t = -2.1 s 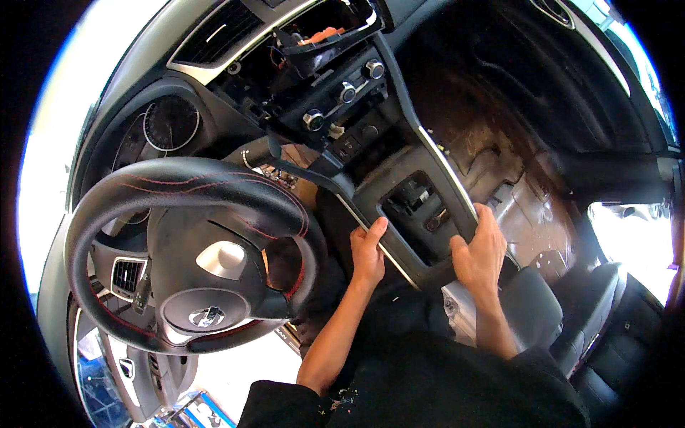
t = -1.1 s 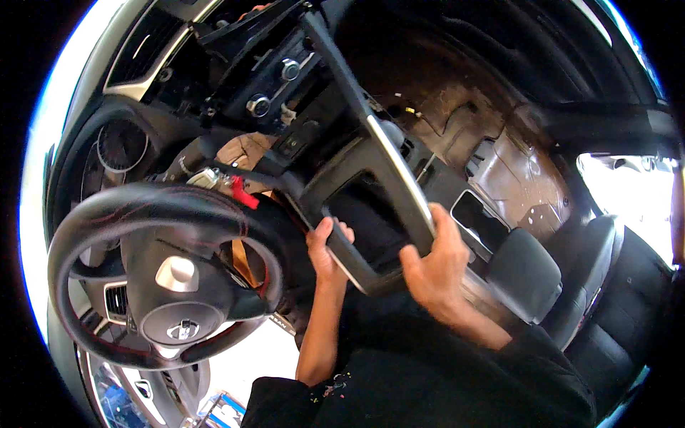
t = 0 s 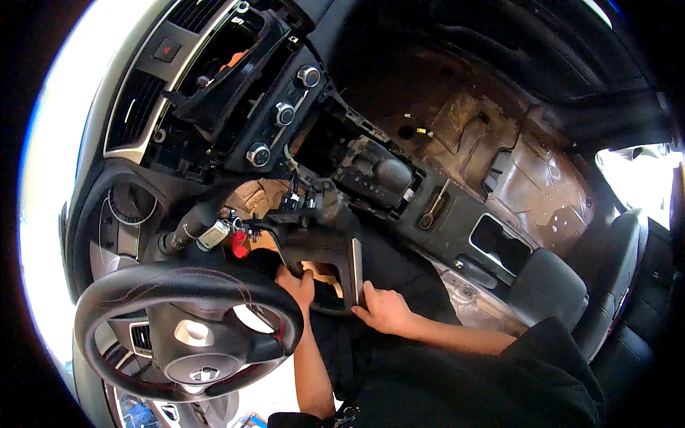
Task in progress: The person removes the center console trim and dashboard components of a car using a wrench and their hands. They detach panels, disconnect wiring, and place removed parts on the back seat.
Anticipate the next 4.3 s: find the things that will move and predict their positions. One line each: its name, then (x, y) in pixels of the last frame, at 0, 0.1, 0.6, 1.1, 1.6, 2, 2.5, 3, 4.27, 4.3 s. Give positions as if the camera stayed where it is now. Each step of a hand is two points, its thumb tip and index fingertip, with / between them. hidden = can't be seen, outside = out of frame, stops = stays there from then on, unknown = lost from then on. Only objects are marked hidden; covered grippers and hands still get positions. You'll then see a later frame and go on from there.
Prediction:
left hand: (307, 270)/(296, 265) (302, 272)/(293, 267) (300, 258)/(282, 246) (299, 256)/(283, 247) (299, 259)/(285, 248) (297, 258)/(288, 249) (299, 254)/(286, 255) (305, 243)/(315, 251) (302, 233)/(305, 230) (302, 234)/(305, 230)
right hand: (357, 309)/(368, 294) (354, 307)/(364, 294) (359, 294)/(364, 288) (359, 284)/(363, 278) (361, 279)/(364, 276) (368, 231)/(364, 228) (322, 187)/(307, 183) (323, 201)/(311, 198) (320, 198)/(313, 192) (320, 198)/(313, 192)

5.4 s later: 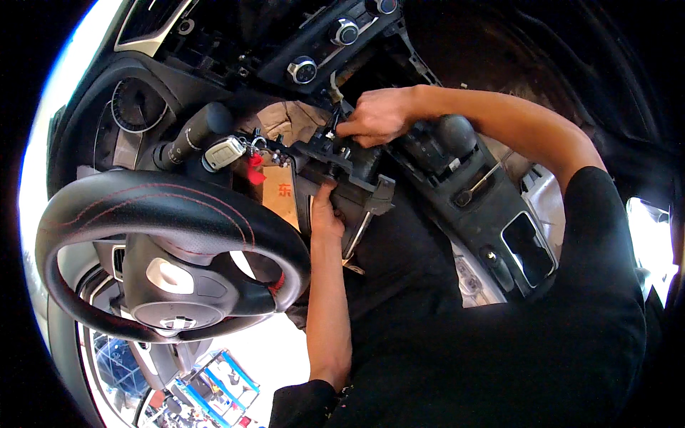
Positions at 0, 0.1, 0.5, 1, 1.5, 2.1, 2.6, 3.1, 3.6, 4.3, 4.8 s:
left hand: (332, 179)/(330, 170) (333, 180)/(332, 171) (334, 181)/(330, 172) (334, 180)/(330, 175) (335, 180)/(330, 174) (336, 180)/(332, 178) (336, 179)/(333, 177) (337, 181)/(333, 172) (337, 180)/(331, 173) (337, 178)/(331, 178) (313, 171)/(323, 177)

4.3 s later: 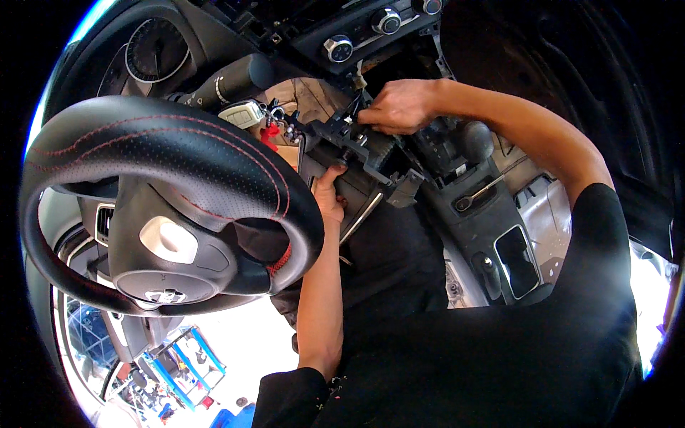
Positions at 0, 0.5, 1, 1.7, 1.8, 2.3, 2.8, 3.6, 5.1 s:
left hand: (341, 166)/(334, 165) (320, 154)/(327, 162) (351, 136)/(356, 138) (353, 142)/(355, 141) (352, 142)/(354, 142) (353, 140)/(355, 142) (353, 138)/(355, 142) (354, 135)/(352, 148) (353, 141)/(357, 140)
right hand: (379, 130)/(371, 119) (378, 131)/(370, 120) (376, 132)/(371, 118) (402, 118)/(395, 105) (400, 121)/(397, 109) (364, 116)/(353, 106) (363, 118)/(351, 110) (362, 118)/(352, 110) (359, 115)/(346, 102)

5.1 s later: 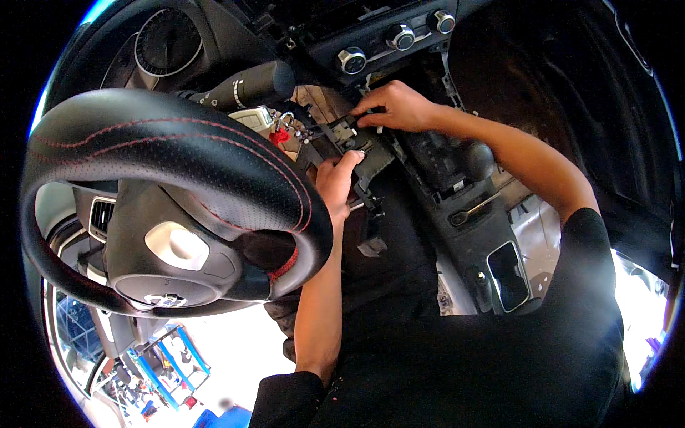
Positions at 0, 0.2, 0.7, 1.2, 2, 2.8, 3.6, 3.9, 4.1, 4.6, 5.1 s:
black console trim panel with silver edges: (349, 167) (348, 166) (349, 166) (346, 153) (337, 151) (335, 160) (338, 153) (334, 150) (330, 146) (338, 150) (342, 160)
left hand: (356, 152)/(359, 151) (357, 152)/(360, 154) (353, 142)/(355, 147) (379, 141)/(366, 148) (383, 141)/(368, 153) (387, 142)/(369, 145) (377, 144)/(365, 155) (374, 145)/(362, 156) (370, 143)/(362, 152) (356, 143)/(352, 137) (351, 143)/(348, 135)
right hand: (363, 126)/(351, 112) (361, 126)/(354, 113) (360, 129)/(350, 116) (376, 132)/(366, 119) (378, 133)/(368, 117) (380, 131)/(370, 117) (375, 131)/(366, 122) (374, 131)/(362, 123) (372, 131)/(361, 122) (365, 128)/(358, 119) (357, 117)/(350, 115)

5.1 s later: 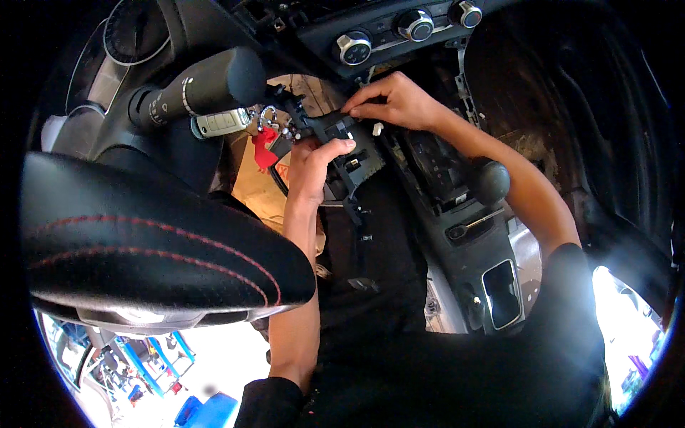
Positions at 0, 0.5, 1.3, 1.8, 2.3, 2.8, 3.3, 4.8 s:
black console trim panel with silver edges: (334, 160) (334, 162) (333, 164) (333, 167) (328, 168) (327, 161) (311, 151) (314, 169)
wiring harness with plug connectors: (364, 109) (362, 111) (360, 112) (361, 113) (356, 118) (360, 113) (350, 109) (356, 95)
left hand: (346, 143)/(343, 132) (343, 142)/(341, 133) (343, 143)/(343, 133) (342, 142)/(342, 134) (343, 147)/(339, 138) (349, 147)/(343, 136) (361, 145)/(347, 160) (365, 169)/(337, 162)
right hand: (355, 113)/(347, 110) (360, 116)/(346, 114) (359, 116)/(343, 115) (364, 112)/(342, 110) (351, 116)/(336, 111) (359, 117)/(345, 112) (360, 128)/(349, 116) (365, 134)/(352, 107)

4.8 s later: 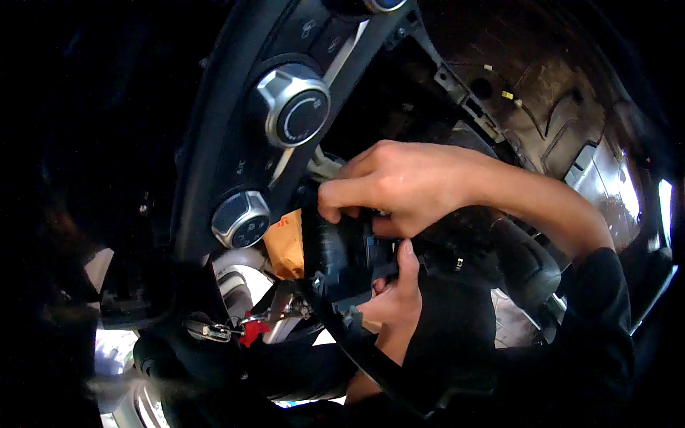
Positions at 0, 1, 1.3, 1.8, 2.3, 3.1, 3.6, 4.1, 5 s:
black console trim panel with silver edges: (342, 270) (341, 276) (348, 267) (352, 259) (353, 262) (355, 274) (341, 265) (333, 267) (332, 256)
wiring harness with plug connectors: (340, 187) (351, 200) (365, 205) (368, 192) (372, 199) (364, 199) (358, 202) (354, 204) (350, 198)
left hand: (395, 245)/(363, 245) (407, 239)/(343, 237) (409, 230)/(367, 235) (414, 223)/(378, 221) (419, 227)/(386, 225) (387, 266)/(349, 266) (363, 278)/(360, 293) (344, 281)/(336, 299) (343, 273)/(336, 290)
right hand: (376, 228)/(343, 214) (377, 226)/(358, 215) (388, 223)/(357, 218) (368, 220)/(375, 225) (363, 232)/(378, 230) (361, 231)/(377, 223) (351, 229)/(367, 221) (348, 226)/(358, 221) (352, 214)/(362, 217)

